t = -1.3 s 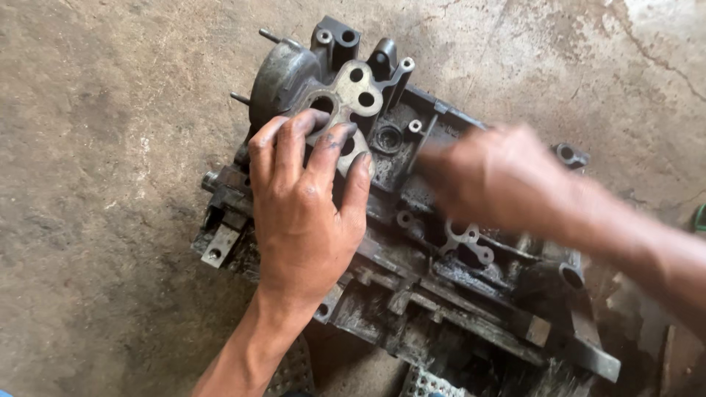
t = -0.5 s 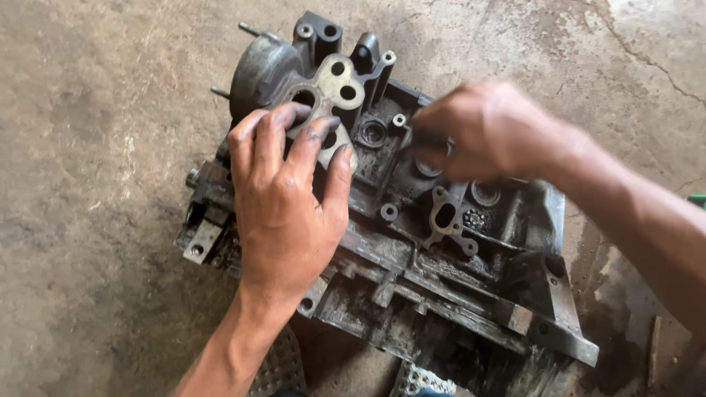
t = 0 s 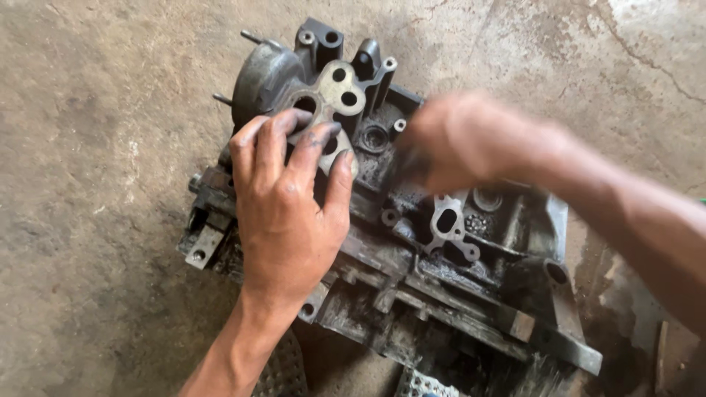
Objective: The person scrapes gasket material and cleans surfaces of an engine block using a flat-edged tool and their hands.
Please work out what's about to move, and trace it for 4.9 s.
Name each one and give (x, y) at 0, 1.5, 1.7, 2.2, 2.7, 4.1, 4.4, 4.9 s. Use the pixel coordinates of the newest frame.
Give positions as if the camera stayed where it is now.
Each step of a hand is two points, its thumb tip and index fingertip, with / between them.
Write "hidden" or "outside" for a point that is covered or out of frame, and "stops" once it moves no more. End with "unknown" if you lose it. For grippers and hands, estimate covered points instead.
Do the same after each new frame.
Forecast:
small dark flat scraper blade: (406, 168) hidden (388, 117) hidden hidden (403, 120) (404, 121) (393, 133)
right hand: (403, 173)/(427, 162) (406, 145)/(429, 151) (429, 133)/(446, 137) (397, 137)/(410, 137) (389, 146)/(383, 135) (400, 142)/(420, 148) (397, 140)/(415, 147) (403, 156)/(407, 148)

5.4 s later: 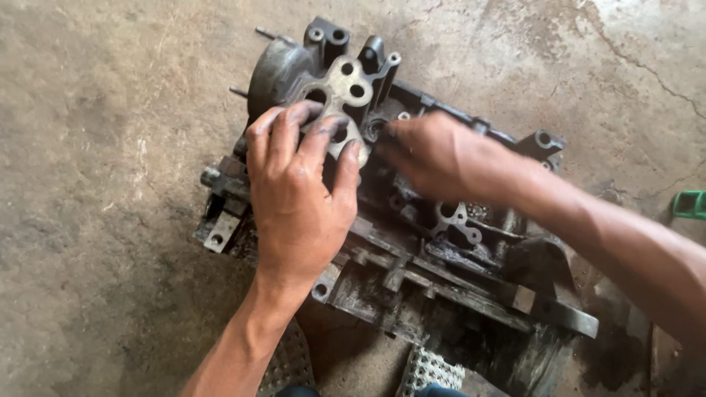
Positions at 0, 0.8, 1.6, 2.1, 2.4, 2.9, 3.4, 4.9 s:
small dark flat scraper blade: (387, 143) (384, 138) hidden hidden hidden hidden hidden (389, 98)
left hand: (358, 147)/(338, 120) (354, 148)/(336, 121) (347, 145)/(330, 119) (344, 148)/(329, 118) (347, 149)/(329, 120) (344, 156)/(326, 125) (346, 149)/(327, 123) (340, 164)/(323, 135)
right hand: (379, 146)/(403, 156) (390, 152)/(385, 143) (400, 123)/(397, 129) (388, 118)/(384, 122) (387, 128)/(381, 133) (391, 135)/(374, 132) (389, 132)/(377, 132) (404, 109)/(406, 107)

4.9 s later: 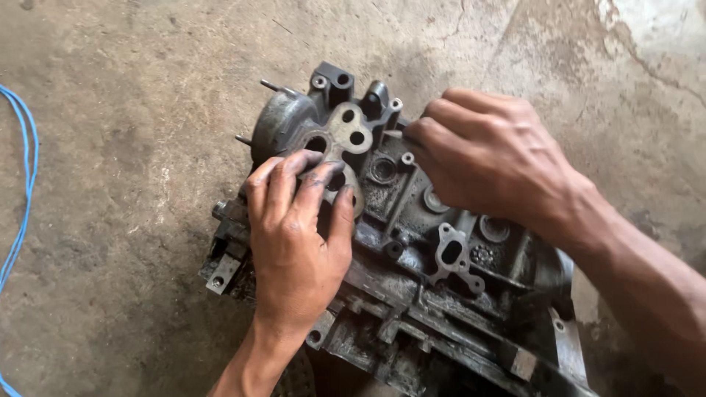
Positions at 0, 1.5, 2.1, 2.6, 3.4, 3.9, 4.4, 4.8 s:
small dark flat scraper blade: (397, 133) (419, 140) (534, 217) (497, 222) (509, 249) (534, 257) hidden hidden
left hand: (345, 201)/(329, 173) (351, 198)/(335, 170) (354, 200)/(342, 172) (355, 201)/(341, 174) (356, 201)/(341, 175) (359, 198)/(343, 173) (358, 201)/(339, 180) (354, 206)/(340, 184)
right hand: (412, 145)/(414, 142) (432, 147)/(453, 147) (522, 219)/(530, 228) (518, 218)/(535, 234) (508, 243)/(531, 250) (525, 263)/(520, 253) (565, 242)/(557, 241) (547, 234)/(560, 251)

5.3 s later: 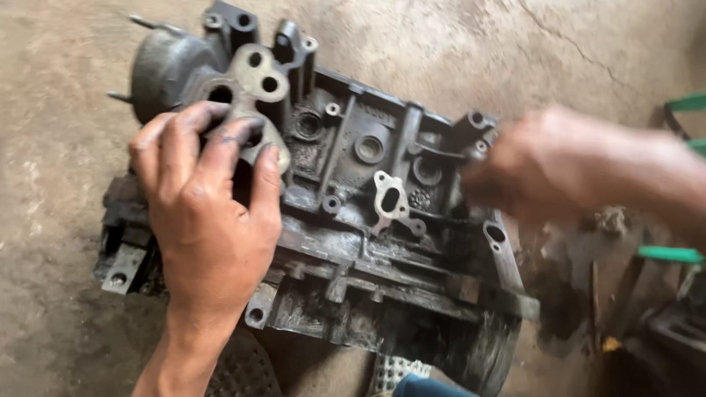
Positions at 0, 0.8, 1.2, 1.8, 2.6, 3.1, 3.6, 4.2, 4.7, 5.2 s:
small dark flat scraper blade: hidden (478, 253) (473, 235) (431, 281) (374, 234) (403, 218) (389, 212) (382, 208) (383, 237) (387, 228)
left hand: (279, 149)/(254, 123) (286, 156)/(260, 129) (290, 161)/(264, 135) (285, 165)/(263, 134) (301, 202)/(293, 175) (359, 245)/(356, 222) (347, 239)/(351, 224) (347, 239)/(348, 223) (348, 240)/(356, 231) (342, 234)/(362, 217)
right hand: (487, 187)/(499, 183) (497, 246)/(474, 245) (496, 251)/(478, 245) (482, 277)/(450, 265) (400, 243)/(376, 228) (392, 231)/(383, 217) (378, 232)/(374, 218) (378, 235)/(370, 225) (375, 244)/(380, 233) (393, 232)/(386, 226)

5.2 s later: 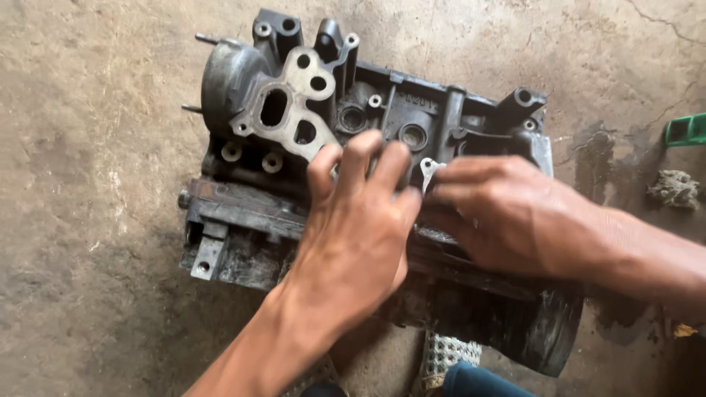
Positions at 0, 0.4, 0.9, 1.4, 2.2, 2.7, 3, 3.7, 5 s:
small dark flat scraper blade: (435, 213) (425, 206) (414, 197) (361, 196) (336, 191) (320, 189) (321, 187) hidden (337, 140)
long dark metal rod: hidden hidden hidden hidden hidden hidden hidden (451, 181) (553, 118)
left hand: (393, 220)/(412, 203) (400, 223)/(404, 212) (407, 225)/(397, 213) (398, 223)/(386, 211) (445, 234)/(433, 230) (378, 204)/(351, 181) (377, 203)/(350, 185) (400, 205)/(407, 170) (340, 161)/(341, 135)
right hand: (441, 217)/(433, 211) (443, 228)/(430, 208) (435, 213)/(429, 199) (386, 194)/(364, 186) (474, 249)/(451, 224) (478, 237)/(426, 205) (474, 232)/(419, 206) (702, 163)/(667, 175) (636, 260)/(607, 208)

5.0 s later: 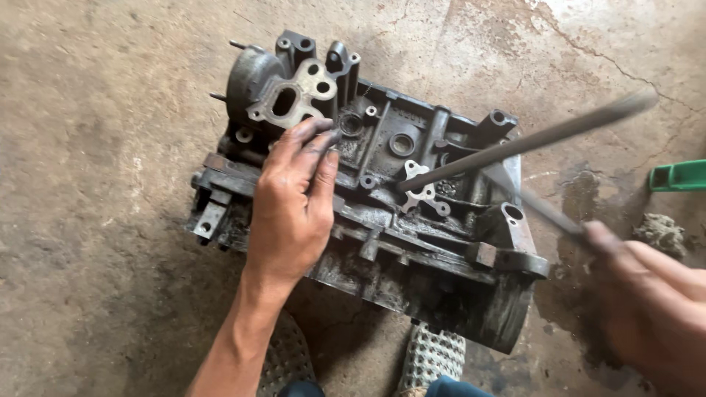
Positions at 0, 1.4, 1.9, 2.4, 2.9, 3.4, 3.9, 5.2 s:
small dark flat scraper blade: (336, 137) (353, 127) (353, 130) (354, 133) (350, 146) (355, 160) (356, 161) (354, 176)
long flat silver file: (537, 204) (495, 197) (508, 205) (509, 205) (498, 215) (488, 225) (502, 220) (541, 204)
long dark metal rod: (527, 142) (463, 158) (479, 158) (497, 148) (467, 156) (443, 193) (459, 186) (502, 161)
left hand: (337, 154)/(340, 135) (336, 160)/(339, 134) (335, 161)/(340, 135) (335, 158)/(337, 135) (334, 161)/(337, 148) (341, 167)/(339, 156) (342, 169)/(340, 159) (347, 177)/(338, 169)
right hand: (601, 274)/(572, 223) (581, 275)/(546, 217) (575, 268)/(536, 230) (582, 278)/(550, 227) (573, 266)/(552, 227) (595, 281)/(565, 231) (600, 289)/(562, 239) (628, 262)/(599, 228)

